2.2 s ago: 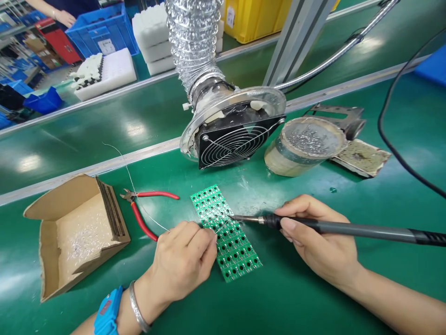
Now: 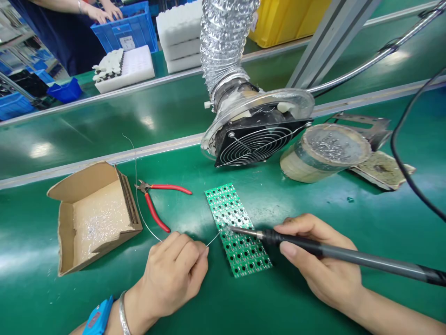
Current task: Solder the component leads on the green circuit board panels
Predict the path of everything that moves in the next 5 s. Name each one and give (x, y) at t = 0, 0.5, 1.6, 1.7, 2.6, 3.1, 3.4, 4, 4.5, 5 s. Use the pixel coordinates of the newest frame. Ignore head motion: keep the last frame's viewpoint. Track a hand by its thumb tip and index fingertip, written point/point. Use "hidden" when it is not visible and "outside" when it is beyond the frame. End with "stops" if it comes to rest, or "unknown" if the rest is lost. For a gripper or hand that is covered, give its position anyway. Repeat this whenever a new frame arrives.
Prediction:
soldering iron: (334, 253) (332, 250) (346, 247) (345, 246) (358, 244) (364, 244) (374, 239) (371, 243) (373, 244) (379, 256)
solder wire: (160, 241) (168, 238) (169, 235) (169, 234) (181, 227) (183, 225) (191, 230) (185, 225) (188, 225) (193, 227)
green circuit board panel: (236, 229) (236, 229) (236, 229) (236, 229) (236, 229) (236, 229) (236, 229) (236, 229) (236, 229) (233, 212)
left hand: (201, 249)/(203, 257) (208, 246)/(210, 251) (213, 247)/(218, 246) (214, 246)/(219, 244) (224, 241)/(229, 236) (222, 238)/(231, 232) (231, 245)/(241, 241) (226, 239)/(232, 233) (233, 241)/(237, 232) (249, 259)/(243, 238)
right hand: (277, 239)/(276, 237) (274, 238)/(273, 237) (285, 233)/(285, 233) (287, 233)/(287, 234) (292, 230)/(292, 229) (300, 229)/(298, 228) (313, 225)/(307, 224) (300, 228)/(300, 228) (307, 228)/(305, 226) (311, 232)/(306, 219)

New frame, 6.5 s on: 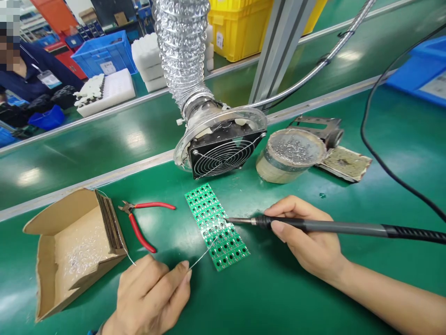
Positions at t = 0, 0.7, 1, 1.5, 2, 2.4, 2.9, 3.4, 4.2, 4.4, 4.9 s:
soldering iron: (326, 227) (327, 226) (318, 227) (319, 227) (306, 232) (306, 233) (300, 236) (300, 238) (292, 240) (294, 241) (294, 243)
left hand: (181, 270)/(185, 267) (183, 268)/(186, 265) (181, 270)/(185, 269) (182, 269)/(186, 266) (178, 272)/(182, 272) (182, 269)/(186, 270) (177, 275)/(180, 276) (181, 272)/(183, 272) (179, 275)/(182, 279) (178, 273)/(182, 277) (179, 278)/(183, 283)
right hand: (269, 220)/(268, 219) (272, 219)/(270, 218) (264, 222)/(263, 222) (266, 221)/(264, 220) (256, 226)/(255, 227) (258, 226)/(257, 227) (252, 230)/(251, 230) (251, 230)/(250, 231) (244, 236)/(243, 234) (248, 237)/(246, 235) (246, 239)/(246, 240)

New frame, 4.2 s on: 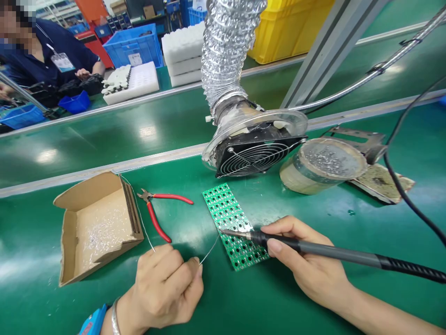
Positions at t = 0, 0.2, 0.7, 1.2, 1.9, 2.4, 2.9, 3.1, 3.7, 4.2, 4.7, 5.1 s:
soldering iron: (321, 249) (323, 251) (324, 253) (344, 249) (333, 250) (353, 244) (349, 249) (348, 250) (343, 251) (356, 249) stops
solder wire: (154, 250) (155, 249) (157, 253) (162, 251) (167, 249) (168, 255) (182, 250) (180, 247) (182, 245) (183, 244) (186, 239) (188, 237)
left hand: (196, 265)/(199, 269) (196, 263)/(199, 267) (197, 268)/(201, 273) (203, 267)/(206, 272) (209, 260)/(213, 267) (212, 273)/(218, 278) (225, 268)/(229, 278) (218, 261)/(224, 273) (221, 258)/(222, 270) (223, 258)/(224, 269) (226, 253)/(227, 261) (226, 249)/(227, 260)
right hand: (265, 238)/(263, 236) (270, 240)/(267, 238) (269, 241)/(268, 243) (289, 237)/(283, 235) (277, 237)/(275, 239) (298, 231)/(289, 230) (288, 239)/(288, 235) (286, 239)/(286, 238) (282, 240)/(282, 239) (293, 234)/(294, 232) (290, 234)/(290, 234) (290, 233)/(291, 234)

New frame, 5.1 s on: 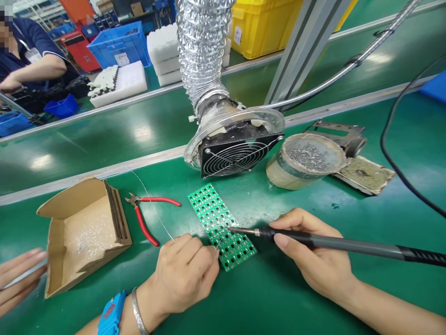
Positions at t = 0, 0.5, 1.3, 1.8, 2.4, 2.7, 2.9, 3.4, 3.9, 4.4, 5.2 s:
soldering iron: (330, 243) (344, 238) (348, 242) (352, 247) (294, 299) (279, 307) (278, 310) (277, 301) (270, 298) (290, 282) (302, 242)
solder wire: (174, 241) (176, 239) (178, 235) (192, 262) (189, 257) (181, 273) (183, 278) (193, 282) (186, 289) (150, 263) (112, 267)
left hand: (212, 251)/(212, 263) (214, 251)/(217, 255) (217, 247)/(220, 249) (233, 290)/(236, 285) (232, 300)/(231, 297) outside/(232, 318) outside/(232, 325) outside/(238, 330) outside (198, 284)/(206, 284) (157, 277)/(160, 289)
right hand: (273, 232)/(273, 233) (285, 226)/(284, 226) (288, 229)/(287, 227) (298, 229)/(293, 216) (264, 292)/(246, 279) (250, 313)/(247, 300) (246, 294)/(251, 307) (249, 292)/(241, 291) (248, 299)/(240, 293) (264, 265)/(253, 267) (251, 235)/(248, 234)

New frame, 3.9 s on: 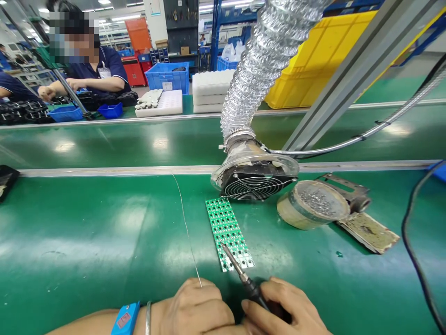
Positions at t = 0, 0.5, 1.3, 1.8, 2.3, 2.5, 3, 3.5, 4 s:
soldering iron: (272, 315) (292, 307) (307, 271) (306, 272) (306, 271) (313, 270) (312, 269) (324, 268) (322, 269)
solder wire: (200, 282) (168, 254) (140, 246) (143, 247) (144, 246) (146, 247) (152, 245) (160, 245) (162, 244)
left hand: outside (210, 281)/(217, 284) (172, 267)/(175, 278) (174, 268)/(176, 278) (176, 266)/(178, 275) (178, 265)/(181, 274) (184, 265)/(187, 273) (191, 264)/(195, 274) (195, 262)/(197, 272)
right hand: (251, 310)/(243, 305) (268, 286)/(258, 286) (260, 255)/(258, 254) (258, 255)/(257, 253) (257, 255)/(256, 254) (265, 253)/(263, 252) (264, 251)/(262, 251) (277, 251)/(273, 248) (274, 249)/(271, 249)

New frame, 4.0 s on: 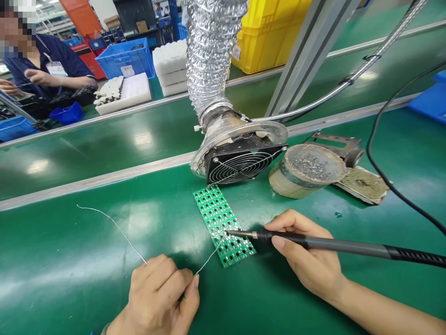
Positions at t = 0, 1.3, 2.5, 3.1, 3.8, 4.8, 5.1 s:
soldering iron: (326, 245) (336, 241) (342, 238) (356, 247) (319, 265) (327, 259) (326, 258)
solder wire: (146, 263) (159, 255) (172, 244) (162, 254) (145, 271) (156, 265) (155, 266)
left hand: (189, 273)/(193, 284) (201, 268)/(205, 281) (214, 255)/(213, 269) (210, 270)/(212, 284) (187, 280)/(188, 296) (198, 275)/(200, 290) (198, 275)/(198, 289)
right hand: (272, 233)/(269, 234) (280, 232)/(277, 229) (286, 229)/(284, 228) (297, 237)/(291, 229) (262, 253)/(262, 250) (273, 246)/(271, 246) (270, 247)/(269, 246)

